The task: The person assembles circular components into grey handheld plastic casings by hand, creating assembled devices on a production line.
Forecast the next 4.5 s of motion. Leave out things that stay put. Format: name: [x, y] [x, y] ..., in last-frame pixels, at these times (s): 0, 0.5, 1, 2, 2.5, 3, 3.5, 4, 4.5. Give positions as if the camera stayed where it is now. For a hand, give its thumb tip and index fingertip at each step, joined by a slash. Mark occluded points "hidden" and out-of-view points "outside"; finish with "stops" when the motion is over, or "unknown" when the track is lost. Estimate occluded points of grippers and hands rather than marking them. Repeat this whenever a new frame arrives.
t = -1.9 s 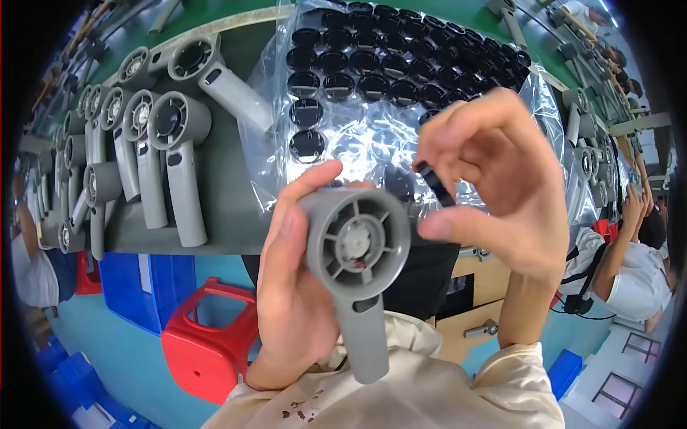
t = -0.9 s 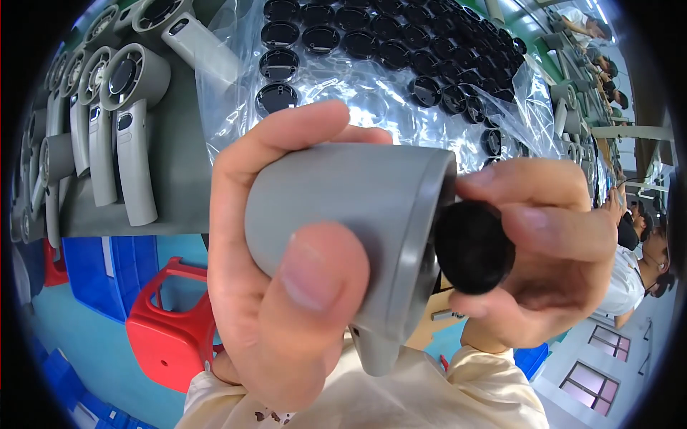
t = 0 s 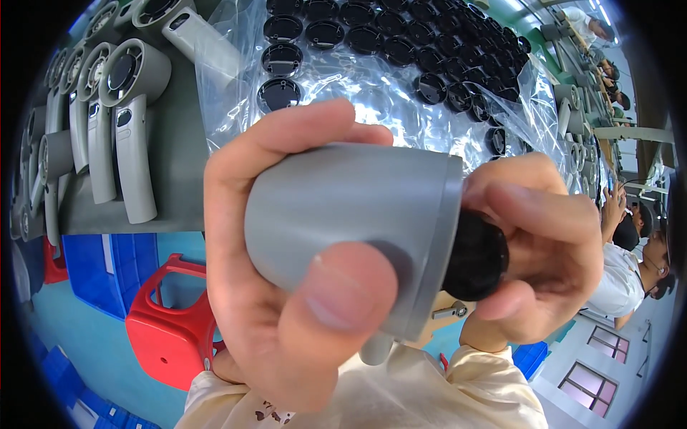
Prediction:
grey handheld fan casing: [360, 225] [370, 230] [358, 235] [373, 221] [356, 212] [466, 213] [477, 185] [527, 204] [530, 251]
round black cap: [476, 255] [499, 255] [486, 254] [452, 266] [391, 220] [490, 212] [474, 228] [518, 262] [511, 329]
left hand: [170, 298]/[298, 98] [188, 321]/[311, 104] [154, 319]/[250, 128] [223, 193]/[293, 95] [239, 177]/[320, 102] [241, 207]/[342, 44] [475, 256]/[406, 83] [520, 278]/[527, 141] [523, 352]/[519, 234]
right hand: [474, 387]/[498, 197] [431, 312]/[540, 245] [424, 328]/[532, 224] [413, 279]/[462, 235] [401, 251]/[392, 188] [518, 312]/[498, 79] [446, 260]/[494, 118] [498, 275]/[533, 148] [477, 353]/[528, 205]

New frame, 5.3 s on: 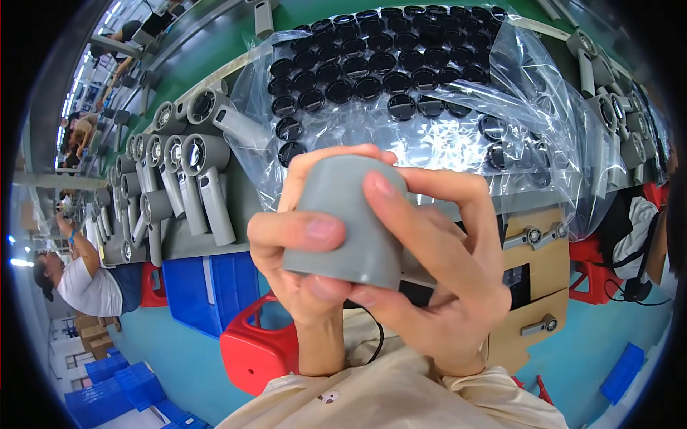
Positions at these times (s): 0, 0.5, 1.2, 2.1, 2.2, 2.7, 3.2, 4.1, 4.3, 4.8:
grey handheld fan casing: [349, 220] [380, 216] [427, 218] [385, 205] [455, 202] [402, 234] [387, 246] [396, 244] [395, 212] [383, 269]
round black cap: [391, 294] [396, 292] [445, 263] [424, 234] [487, 240] [387, 275] [384, 310] [391, 264] [382, 215] [370, 285]
left hand: [327, 315]/[321, 222] [370, 326]/[316, 193] [363, 401]/[319, 244] [416, 240]/[374, 150] [452, 275]/[433, 203] [395, 293]/[326, 193] [383, 336]/[342, 243] [343, 280]/[378, 199] [119, 191]/[247, 118] [202, 314]/[221, 330]
right hand: [352, 287]/[377, 191] [383, 325]/[422, 149] [414, 330]/[462, 162] [427, 237]/[438, 165] [493, 251]/[517, 164] [398, 313]/[447, 187] [380, 321]/[441, 191] [388, 291]/[384, 245] [378, 275]/[377, 275] [383, 299]/[388, 296]

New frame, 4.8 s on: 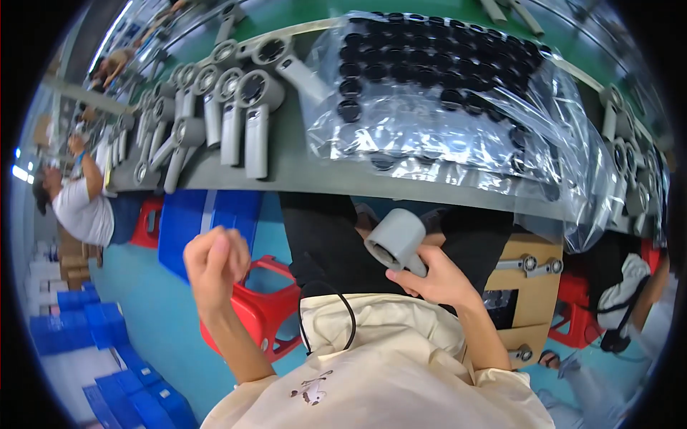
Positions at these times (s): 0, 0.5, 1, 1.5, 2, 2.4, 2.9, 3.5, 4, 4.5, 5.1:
grey handheld fan casing: [398, 242] [303, 207] [319, 171] [369, 171] [423, 143] [357, 261] [404, 219] [291, 3] [286, 5] outside outside
round black cap: [382, 254] [237, 249] [260, 232] [290, 211] [327, 186] [208, 339] [409, 232] hidden hidden outside outside
grey handheld fan casing: hidden hidden hidden hidden hidden hidden [616, 59] [616, 59] [616, 59] [596, 59] [461, 68]
left hand: [214, 235]/[226, 260] [166, 219]/[196, 209] [250, 178]/[282, 188] [255, 180]/[292, 187] [244, 180]/[289, 186] [240, 297]/[253, 155] [391, 231]/[377, 149] outside outside [290, 143]/[301, 155] [409, 17]/[433, 14]
right hand: [392, 270]/[397, 269] [313, 259]/[309, 255] [323, 212]/[306, 190] [367, 211]/[360, 195] [373, 210]/[365, 195] [345, 344]/[329, 317] [361, 287]/[356, 261] [499, 254]/[488, 225] [627, 92]/[630, 102] [598, 73]/[607, 73] [520, 164]/[547, 145]

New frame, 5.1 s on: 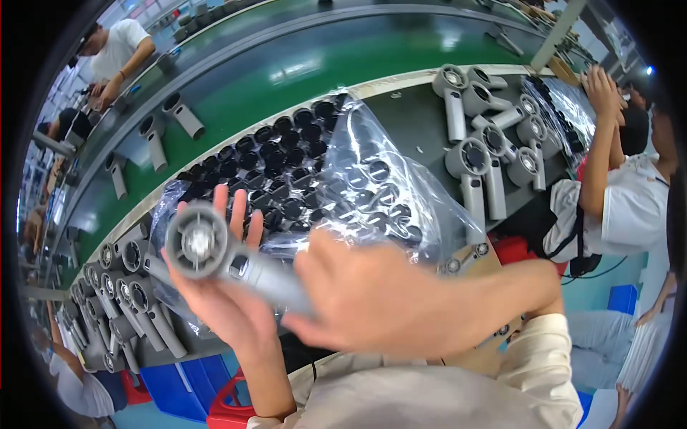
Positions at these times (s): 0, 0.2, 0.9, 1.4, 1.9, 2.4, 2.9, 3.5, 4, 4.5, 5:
grey handheld fan casing: [225, 257] [233, 310] [262, 349] [250, 369] [247, 370] [257, 377] [249, 374] [251, 376] [256, 382] [231, 372] [215, 371]
left hand: [167, 251]/[190, 200] [181, 285]/[202, 254] [206, 316]/[230, 299] [199, 338]/[220, 323] [194, 347]/[215, 333] [194, 344]/[222, 328] [201, 341]/[229, 329] [207, 346]/[230, 333] [234, 345]/[257, 338] [193, 343]/[210, 334] [177, 345]/[188, 335]
right hand: [304, 315]/[327, 277] [377, 182]/[381, 173] [376, 136]/[374, 130] [283, 387]/[253, 378] [284, 367]/[243, 369] [223, 382]/[200, 370] [225, 397]/[201, 372] [263, 404]/[273, 396] [276, 389]/[246, 376] [207, 296]/[208, 283] [212, 304]/[211, 299]

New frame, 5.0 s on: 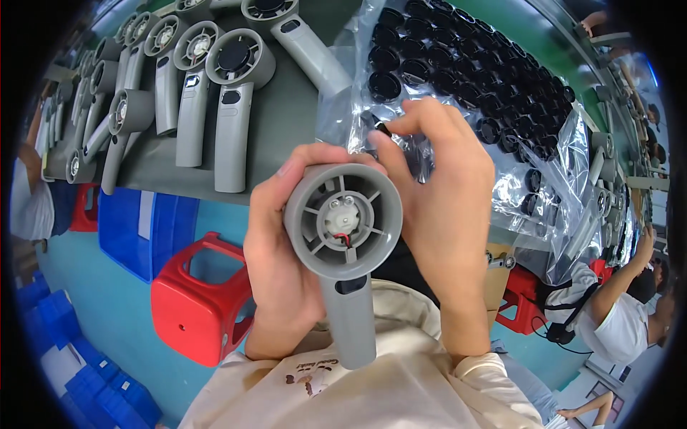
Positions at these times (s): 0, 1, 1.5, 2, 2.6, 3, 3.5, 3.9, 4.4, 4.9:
grey handheld fan casing: [345, 247] [459, 254] [454, 252] [455, 254] [446, 239] [471, 231] [509, 218] [510, 215] [520, 251] [513, 217]
round black cap: [378, 127] [527, 253] [509, 254] [503, 259] [474, 238] [485, 223] [523, 262] [524, 257] [526, 261] [528, 266]
left hand: [279, 164]/[342, 158] [362, 179]/[456, 167] [365, 193]/[454, 175] [397, 199]/[454, 174] [392, 174]/[454, 174] [395, 166]/[440, 139] [495, 275]/[436, 153] [491, 275]/[438, 167] [485, 351]/[492, 220] [505, 298]/[494, 164]
right hand: [395, 141]/[412, 134] [499, 309]/[546, 235] [482, 302]/[527, 242] [483, 299]/[523, 240] [465, 276]/[481, 220] [518, 250]/[492, 166] [499, 298]/[535, 174] [516, 306]/[526, 177] [483, 357]/[544, 207] [486, 292]/[529, 171]

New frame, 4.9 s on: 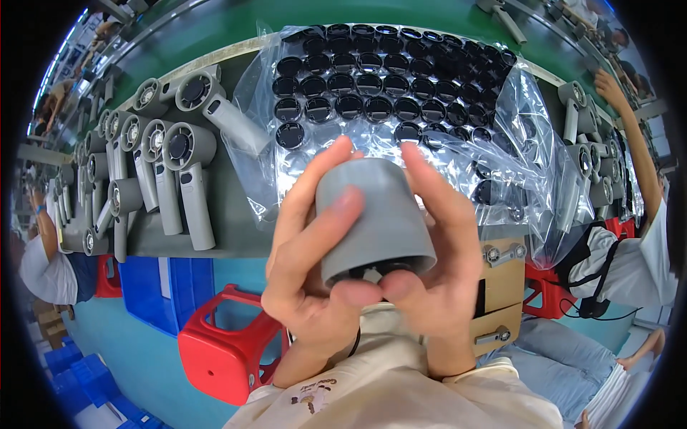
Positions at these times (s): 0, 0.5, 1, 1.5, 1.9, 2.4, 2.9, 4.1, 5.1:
grey handheld fan casing: [374, 223] [395, 244] [361, 227] [362, 234] [326, 216] [323, 225] [375, 223] [319, 195] outside
round black cap: [378, 272] [383, 264] [389, 255] [354, 272] [329, 284] [357, 255] [386, 224] [319, 216] outside
left hand: [367, 308]/[332, 181] [411, 320]/[335, 209] [364, 296]/[318, 191] [328, 331]/[258, 204] [302, 317]/[227, 193] [309, 351]/[296, 219] [307, 298]/[356, 125] [411, 273]/[365, 158] outside
right hand: [372, 303]/[405, 166] [424, 371]/[506, 189] [388, 331]/[434, 197] [347, 338]/[455, 131] [334, 323]/[403, 147] [320, 324]/[382, 163] [435, 232]/[399, 151] [423, 280]/[426, 163] [558, 142]/[555, 140]

